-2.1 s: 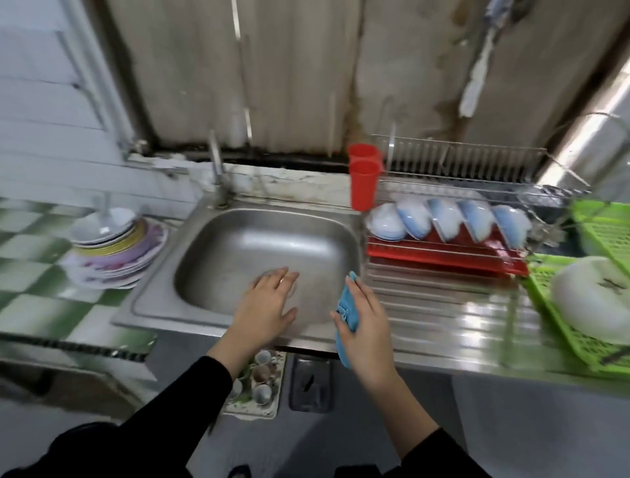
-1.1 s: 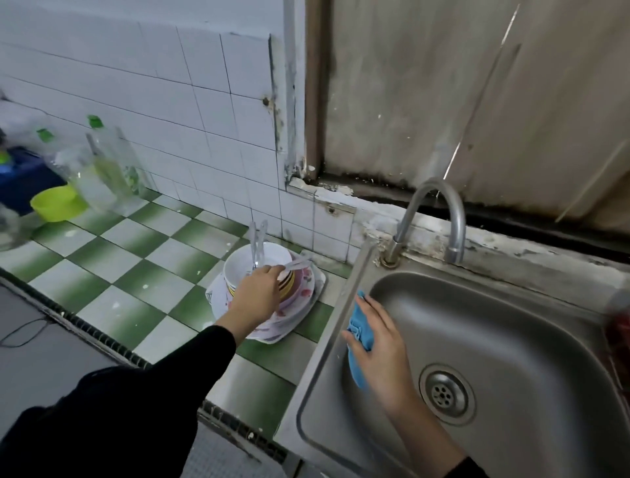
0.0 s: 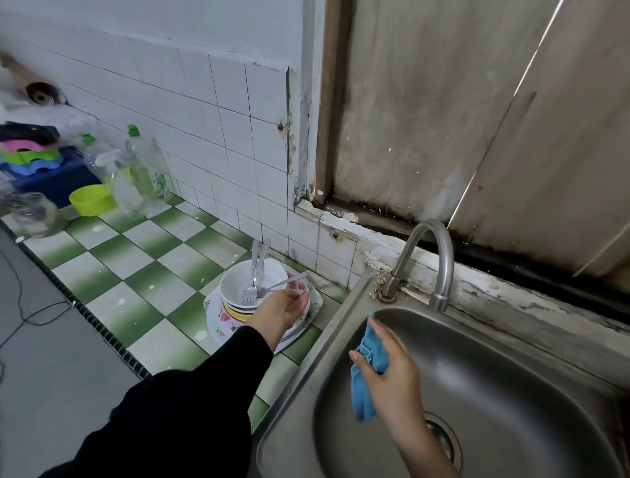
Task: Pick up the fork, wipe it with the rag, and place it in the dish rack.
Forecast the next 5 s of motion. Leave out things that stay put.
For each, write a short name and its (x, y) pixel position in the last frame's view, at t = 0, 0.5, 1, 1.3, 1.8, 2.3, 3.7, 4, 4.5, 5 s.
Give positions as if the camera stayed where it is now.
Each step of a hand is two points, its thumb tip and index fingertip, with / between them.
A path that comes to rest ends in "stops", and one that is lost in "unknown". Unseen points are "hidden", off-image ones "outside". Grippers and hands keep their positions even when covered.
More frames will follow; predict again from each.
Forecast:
blue rag: (368, 365) (364, 389) (360, 389) (349, 369) (413, 315) (390, 327) (380, 340) (351, 359) (336, 406) (348, 411)
metal fork with patterned handle: (281, 285) (260, 329) (294, 348) (346, 349) (363, 368) (350, 361) (315, 310) (345, 342) (327, 377) (326, 349)
left hand: (298, 296)/(303, 292) (278, 355)/(278, 348) (284, 412)/(293, 356) (307, 420)/(333, 369) (314, 430)/(339, 378) (291, 417)/(330, 381) (272, 381)/(287, 336) (296, 402)/(330, 368) (324, 297)/(333, 260) (312, 291)/(316, 255)
right hand: (352, 355)/(368, 315) (347, 372)/(363, 331) (336, 380)/(349, 334) (320, 365)/(331, 325) (378, 305)/(392, 286) (362, 313)/(378, 295) (408, 312)/(413, 297) (330, 338)/(332, 320) (307, 380)/(302, 368) (316, 392)/(308, 382)

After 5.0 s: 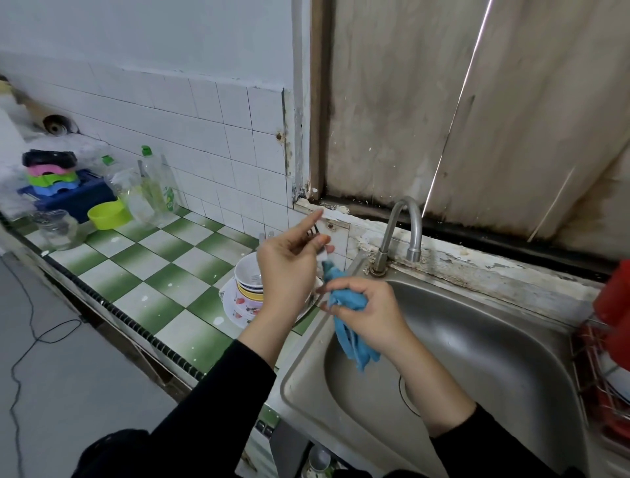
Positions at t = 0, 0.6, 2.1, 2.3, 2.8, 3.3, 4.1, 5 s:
blue rag: (348, 317) (358, 339) (377, 332) (375, 289) (350, 283) (347, 290) (361, 275) (351, 326)
metal fork with patterned handle: (330, 276) (294, 266) (292, 292) (312, 283) (315, 299) (315, 318) (333, 295) (354, 341)
left hand: (317, 239)/(318, 209) (264, 228)/(260, 205) (290, 254)/(281, 204) (314, 272)/(320, 228) (325, 297)/(351, 281) (329, 296)/(354, 281) (309, 304)/(334, 281) (329, 259)/(340, 242)
right hand: (325, 312)/(319, 296) (327, 332)/(325, 321) (354, 318)/(347, 296) (378, 262)/(388, 218) (339, 256)/(340, 230) (334, 268)/(329, 239) (351, 253)/(373, 227) (337, 303)/(333, 276)

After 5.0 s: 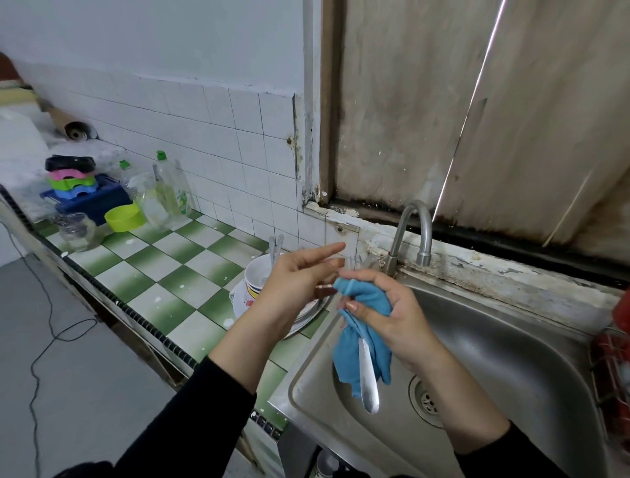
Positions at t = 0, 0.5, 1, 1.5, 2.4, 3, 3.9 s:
blue rag: (359, 330) (377, 371) (371, 358) (368, 368) (434, 407) outside outside
metal fork with patterned handle: (362, 345) (350, 308) (335, 295) (329, 302) (399, 313) (556, 287) outside
left hand: (338, 263)/(349, 246) (334, 260)/(340, 246) (308, 248)/(313, 234) (303, 252)/(307, 238) (380, 252)/(384, 233) (580, 236)/(589, 208) outside
right hand: (346, 306)/(342, 280) (351, 352)/(341, 329) (347, 333)/(336, 317) (335, 339)/(329, 326) (426, 365)/(411, 332) outside outside

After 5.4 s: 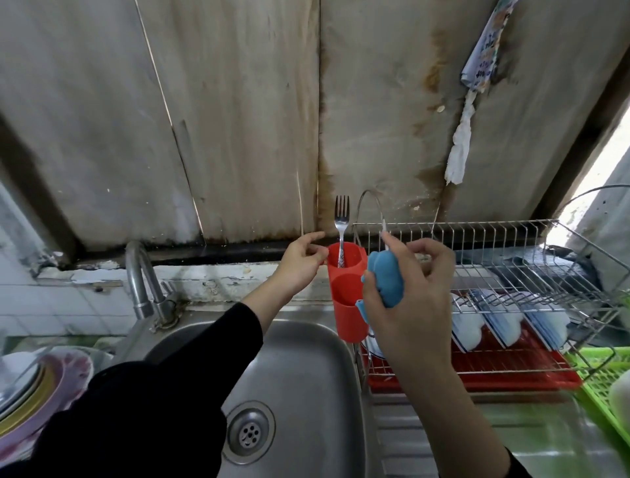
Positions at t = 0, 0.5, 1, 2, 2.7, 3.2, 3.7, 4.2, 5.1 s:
blue rag: (384, 280) (243, 360) (80, 425) (76, 398) (70, 417) (69, 421) (53, 403) (56, 403) (50, 400)
metal fork with patterned handle: (22, 373) (22, 373) (22, 373) (30, 366) (47, 351) (51, 390) (30, 415) (23, 434) (23, 398)
left hand: (323, 248)/(322, 232) (208, 326)/(216, 305) (41, 398)/(60, 375) (19, 372)/(26, 374) (42, 363)/(49, 360) (33, 408)/(49, 392) (22, 423)/(41, 395) (28, 432)/(51, 410) (9, 425)/(19, 393)
right hand: (364, 277)/(385, 234) (231, 352)/(242, 315) (68, 415)/(78, 383) (68, 389)/(74, 359) (53, 400)/(81, 359) (59, 399)/(88, 353) (39, 380)/(64, 347) (58, 377)/(51, 357) (43, 373)/(38, 353)

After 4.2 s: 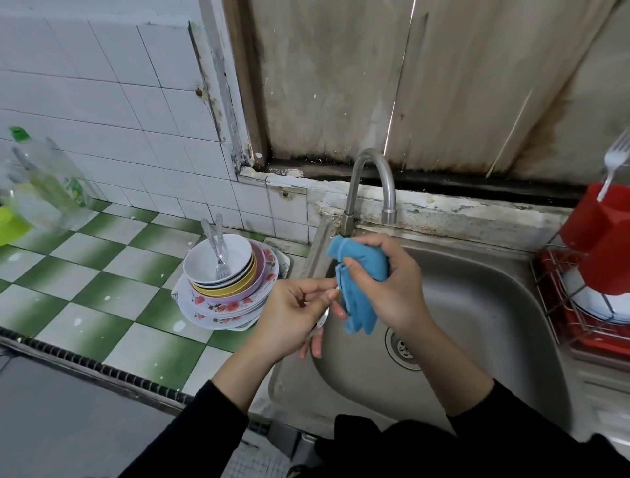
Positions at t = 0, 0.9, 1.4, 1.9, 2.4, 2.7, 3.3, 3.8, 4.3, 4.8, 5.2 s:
blue rag: (356, 279) (366, 275) (379, 262) (377, 257) (365, 285) (372, 292) (388, 296) (385, 306) (384, 302) (372, 281) (377, 295)
metal fork with patterned handle: (333, 296) (354, 268) (355, 263) (359, 260) (359, 281) (366, 301) (362, 254) (342, 245) (346, 249) (340, 251) (334, 250)
left hand: (337, 296)/(349, 283) (347, 286)/(350, 263) (343, 286)/(347, 258) (364, 293)/(359, 253) (348, 214)/(351, 184) (364, 237)/(379, 213) (325, 199)/(330, 180) (302, 196)/(305, 177) (305, 199)/(310, 181) (304, 205)/(310, 188) (302, 202)/(309, 186)
right hand: (349, 258)/(358, 240) (353, 252)/(358, 234) (386, 223)/(387, 210) (372, 230)/(379, 212) (342, 267)/(337, 249) (345, 285)/(336, 269) (367, 286)/(367, 268) (362, 284)/(369, 275) (360, 277)/(371, 273) (343, 270)/(357, 265) (349, 273)/(354, 255)

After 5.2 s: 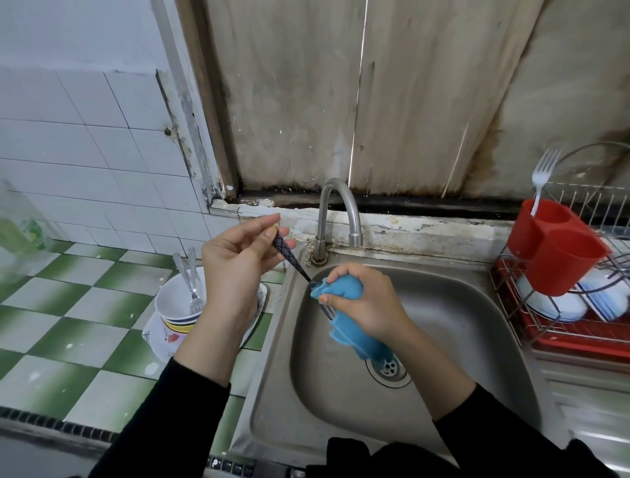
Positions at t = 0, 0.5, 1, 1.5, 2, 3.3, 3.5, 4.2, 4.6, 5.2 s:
blue rag: (349, 315) (373, 283) (387, 281) (335, 283) (326, 278) (348, 323) (347, 328) (373, 354) (369, 344) (348, 334)
metal fork with patterned handle: (305, 276) (326, 258) (322, 262) (314, 272) (299, 272) (303, 289) (305, 293) (314, 302) (310, 291) (303, 247)
left hand: (271, 232)/(277, 218) (281, 246)/(283, 229) (268, 269)/(274, 261) (267, 272)/(272, 257) (258, 268)/(267, 257) (258, 240)/(274, 234) (256, 242)/(271, 236) (260, 250)/(270, 243) (252, 236)/(263, 228) (303, 266)/(277, 220)
right hand: (321, 296)/(325, 279) (371, 277)/(366, 259) (372, 268)/(380, 241) (323, 263)/(327, 250) (303, 269)/(307, 257) (311, 311)/(305, 289) (315, 320)/(306, 304) (343, 355)/(335, 345) (335, 334)/(326, 325) (325, 311)/(314, 302)

